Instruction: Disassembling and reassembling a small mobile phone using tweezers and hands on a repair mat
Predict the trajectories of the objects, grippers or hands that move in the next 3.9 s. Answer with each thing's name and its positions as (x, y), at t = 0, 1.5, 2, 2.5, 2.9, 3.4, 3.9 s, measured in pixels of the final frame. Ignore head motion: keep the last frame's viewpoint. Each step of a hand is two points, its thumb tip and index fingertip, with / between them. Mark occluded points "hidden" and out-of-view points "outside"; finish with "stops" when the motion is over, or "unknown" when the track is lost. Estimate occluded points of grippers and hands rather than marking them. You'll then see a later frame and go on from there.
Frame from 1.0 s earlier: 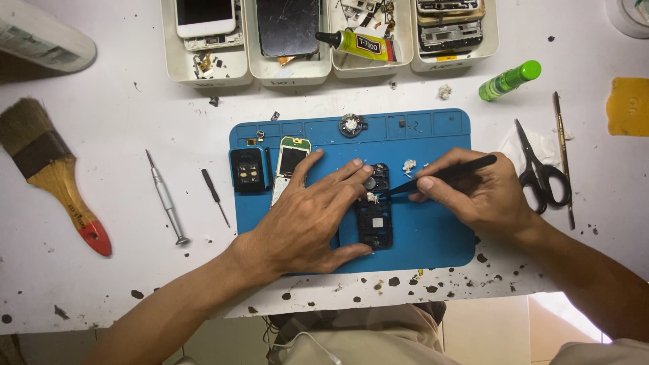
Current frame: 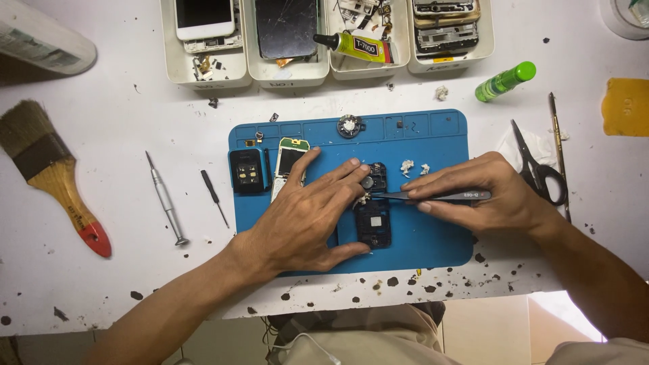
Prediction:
black tweezers: (431, 196) (424, 202) (420, 202) (418, 207) (417, 196) (411, 201) (418, 207)
small white tissue wad: (363, 199) (370, 206) (369, 208) (366, 212) (366, 196) (359, 205) (368, 214)
left hand: (371, 254)/(361, 189) (370, 254)/(365, 214) (372, 253)/(365, 198) (372, 254)/(365, 185) (371, 252)/(366, 185) (371, 253)/(367, 178) (371, 252)/(364, 192)
right hand: (423, 214)/(409, 192) (431, 210)/(420, 197) (425, 217)/(412, 202) (423, 222)/(408, 209) (417, 209)/(405, 197) (411, 215)/(400, 203) (421, 221)/(409, 210)

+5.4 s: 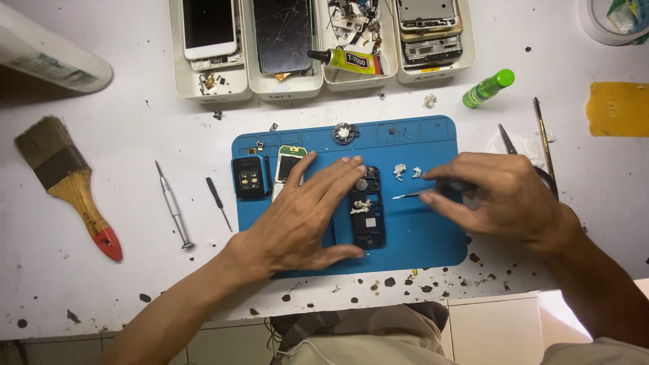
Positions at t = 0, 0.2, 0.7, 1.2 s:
black tweezers: (438, 191) (412, 219) (384, 216) (426, 185)
small white tissue wad: (361, 207) (361, 207) (361, 204) (400, 170)
left hand: (367, 260)/(364, 171) (344, 201)/(345, 161) (318, 173)/(326, 163) (312, 167)/(314, 159)
right hand: (425, 207)/(425, 180) (392, 244)/(380, 197) (375, 203)/(378, 201) (426, 184)/(399, 156)

